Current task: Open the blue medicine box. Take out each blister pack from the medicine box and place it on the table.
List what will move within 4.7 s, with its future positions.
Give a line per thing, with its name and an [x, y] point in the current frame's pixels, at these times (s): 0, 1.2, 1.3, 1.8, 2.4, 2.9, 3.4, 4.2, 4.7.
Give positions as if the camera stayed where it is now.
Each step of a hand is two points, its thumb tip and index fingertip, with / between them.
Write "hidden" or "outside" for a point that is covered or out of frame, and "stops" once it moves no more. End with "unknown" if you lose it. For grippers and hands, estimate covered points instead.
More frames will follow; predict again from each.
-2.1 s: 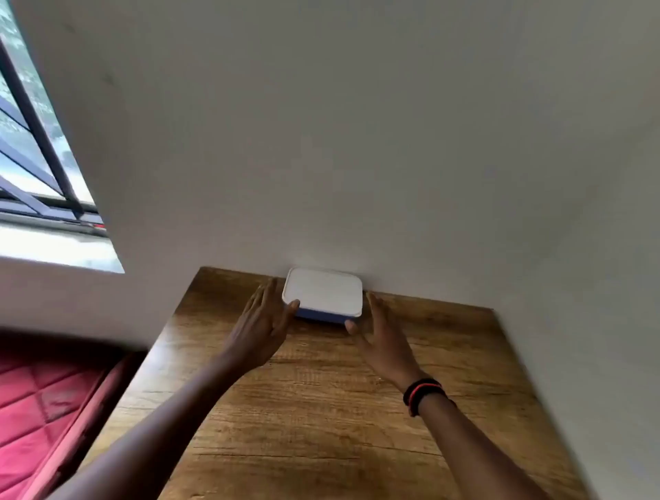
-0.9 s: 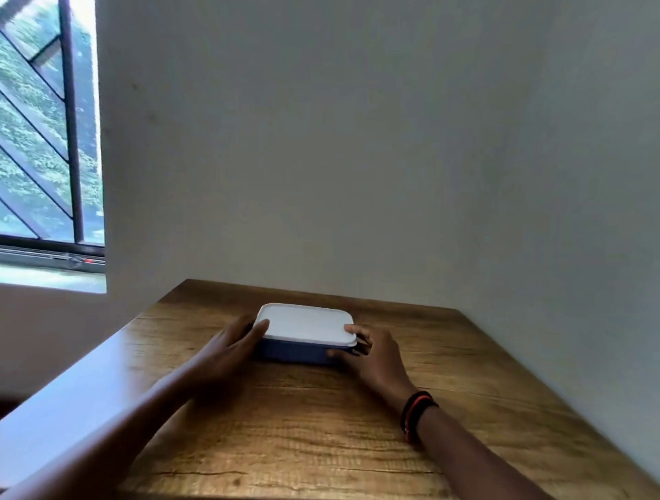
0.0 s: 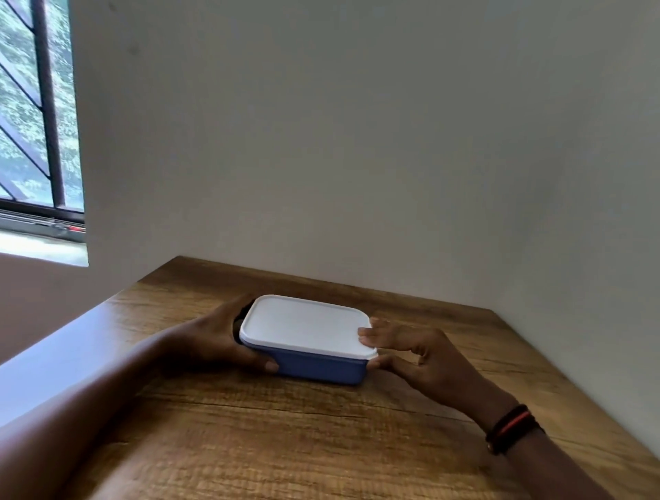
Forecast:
blue plastic medicine box: [311, 361] [308, 349] [307, 349] [306, 347] [298, 346] [309, 347] stops
white box lid: [309, 326] [311, 290] stops
gold blister pack of yellow capsules: hidden [304, 333] [304, 333] [304, 333] [297, 327] [341, 294] [351, 279] [377, 303] [393, 361]
right hand: [371, 363]/[359, 335] [351, 274]/[358, 274] [351, 272]/[360, 271] [344, 316]/[333, 310] [309, 331]/[305, 330] [353, 310]/[352, 266] [376, 295]/[374, 293] [379, 310]/[376, 277] unknown

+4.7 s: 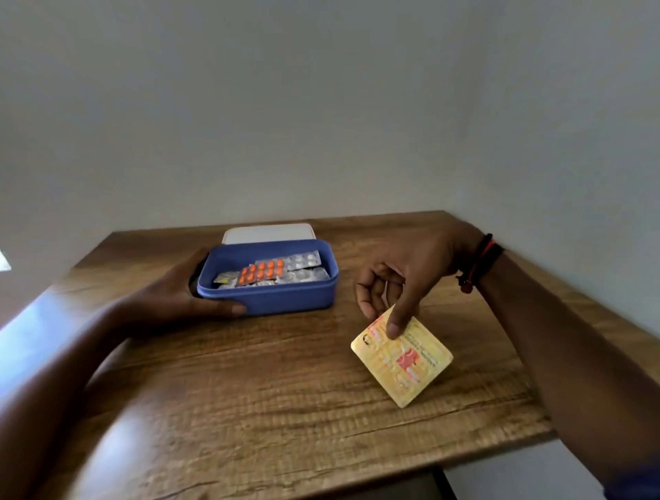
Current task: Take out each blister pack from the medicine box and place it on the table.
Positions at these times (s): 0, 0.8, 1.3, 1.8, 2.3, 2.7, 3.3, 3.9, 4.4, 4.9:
gold blister pack of yellow capsules: [347, 275] [400, 371] stops
silver ten-tablet blister strip with red stripe: [298, 262] [298, 262] [290, 263] [276, 257] [296, 233] [294, 213] [301, 231] [330, 251] [374, 317] [372, 320]
blister pack of orange tablets: [261, 272] [261, 272] [261, 272] [252, 252] [254, 270] stops

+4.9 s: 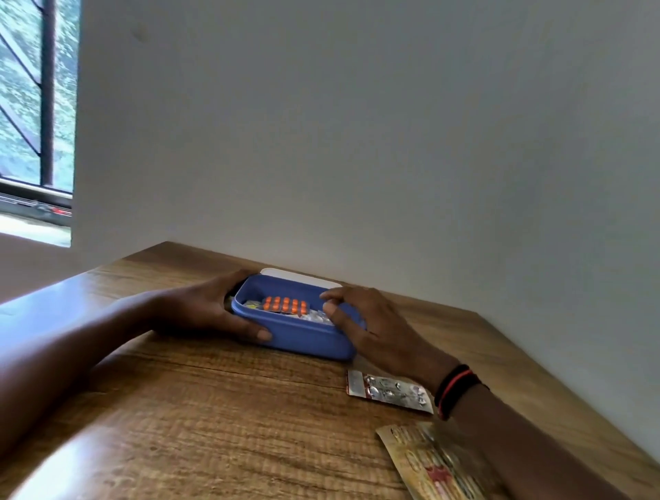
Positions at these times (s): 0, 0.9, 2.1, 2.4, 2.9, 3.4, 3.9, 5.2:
small blister pack with one white oblong tablet: hidden [335, 317] [347, 265] [316, 277] [291, 385] [288, 390] stops
right hand: [325, 308]/[320, 299] [310, 343]/[315, 311] [363, 270]/[365, 252] [339, 297]/[334, 286] [308, 376]/[307, 361] [308, 332]/[315, 300] [294, 355]/[301, 319] [321, 326]/[319, 313]

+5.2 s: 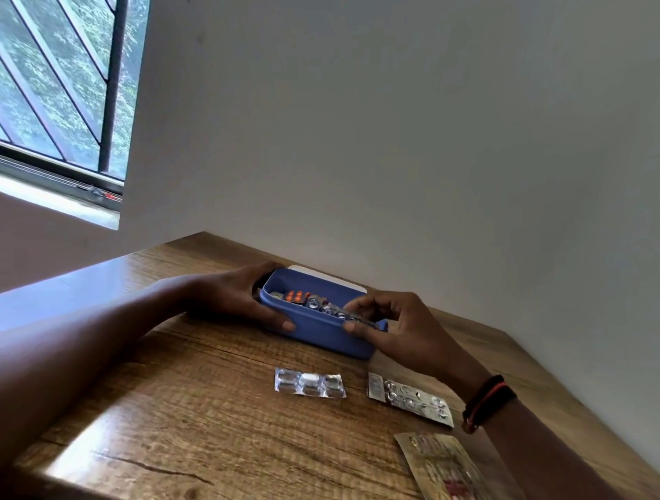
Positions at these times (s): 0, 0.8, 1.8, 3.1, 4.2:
silver ten-tablet blister strip with red stripe: [338, 310] [389, 259] [401, 365] hidden [400, 370]
large silver blister pack with six round pockets: hidden hidden hidden [334, 310] [344, 280]
right hand: [344, 325]/[344, 312] [407, 274]/[408, 271] [413, 359]/[405, 357] [319, 351]/[335, 324] [364, 288]/[360, 281]

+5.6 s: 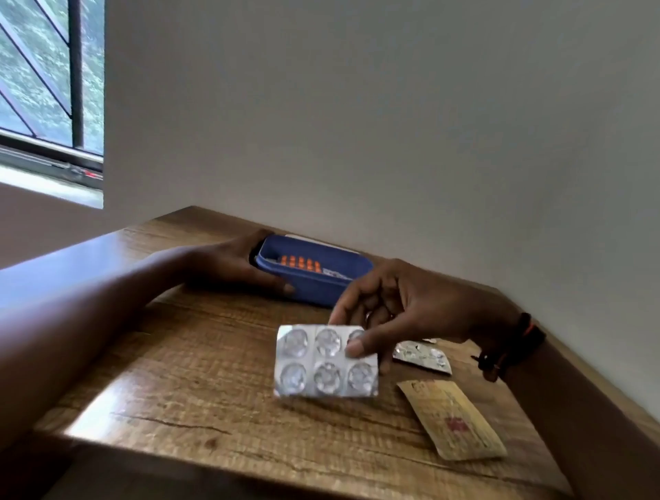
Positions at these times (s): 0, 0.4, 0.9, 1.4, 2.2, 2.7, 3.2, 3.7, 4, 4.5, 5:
blue plastic medicine box: [313, 273] [317, 274] [315, 274] [318, 276] [320, 274] [319, 275] [315, 255] [306, 274] [313, 273] [308, 272] [306, 271]
large silver blister pack with six round pockets: [327, 361] [334, 399] [326, 398] stops
blister pack of orange tablets: [301, 264] [301, 264] [301, 264] [299, 262] [337, 241] [332, 212] [228, 333] [209, 354] stops
left hand: [294, 293]/[298, 258] [291, 286]/[298, 250] [293, 286]/[297, 247] [289, 286]/[292, 244] [291, 287]/[292, 240] [289, 288]/[290, 242] [270, 305]/[256, 290] [291, 285]/[293, 255] [292, 286]/[292, 242] stops
right hand: [353, 346]/[331, 328] [347, 374]/[343, 366] [345, 271]/[351, 280] [315, 265]/[308, 258] [350, 242]/[349, 241] [347, 227]/[350, 215] [248, 319]/[239, 302] [311, 253]/[291, 240] [320, 258]/[314, 264] [303, 277]/[313, 282] [308, 299]/[308, 270]

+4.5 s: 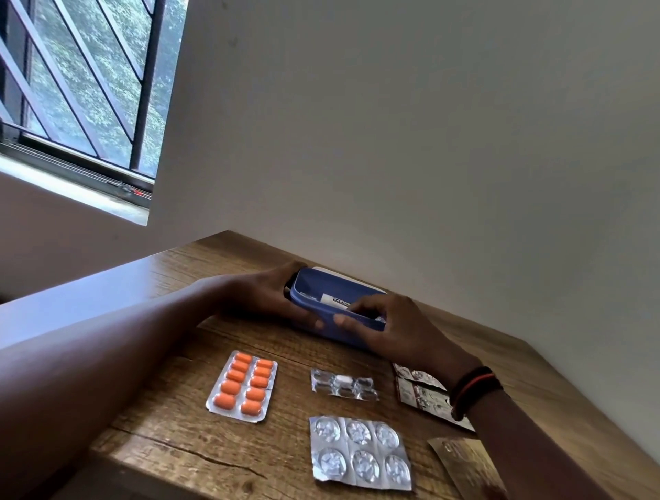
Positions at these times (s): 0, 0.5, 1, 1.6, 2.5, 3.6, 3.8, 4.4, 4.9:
crinkled silver blister pack with round pockets: hidden [363, 311] [367, 300] [386, 285] [368, 270] [330, 350] stops
left hand: [322, 321]/[324, 277] [322, 320]/[324, 280] [322, 320]/[324, 275] [320, 322]/[324, 275] [318, 317]/[313, 271] [317, 316]/[310, 274] [317, 316]/[310, 270] [315, 318]/[317, 267] [315, 318]/[318, 272]
right hand: [335, 315]/[343, 320] [339, 338]/[339, 308] [369, 313]/[365, 292] [388, 280]/[392, 277] [375, 285]/[373, 273] [345, 337]/[357, 326] [348, 304]/[357, 287] [329, 338]/[333, 307] [325, 342]/[332, 298]

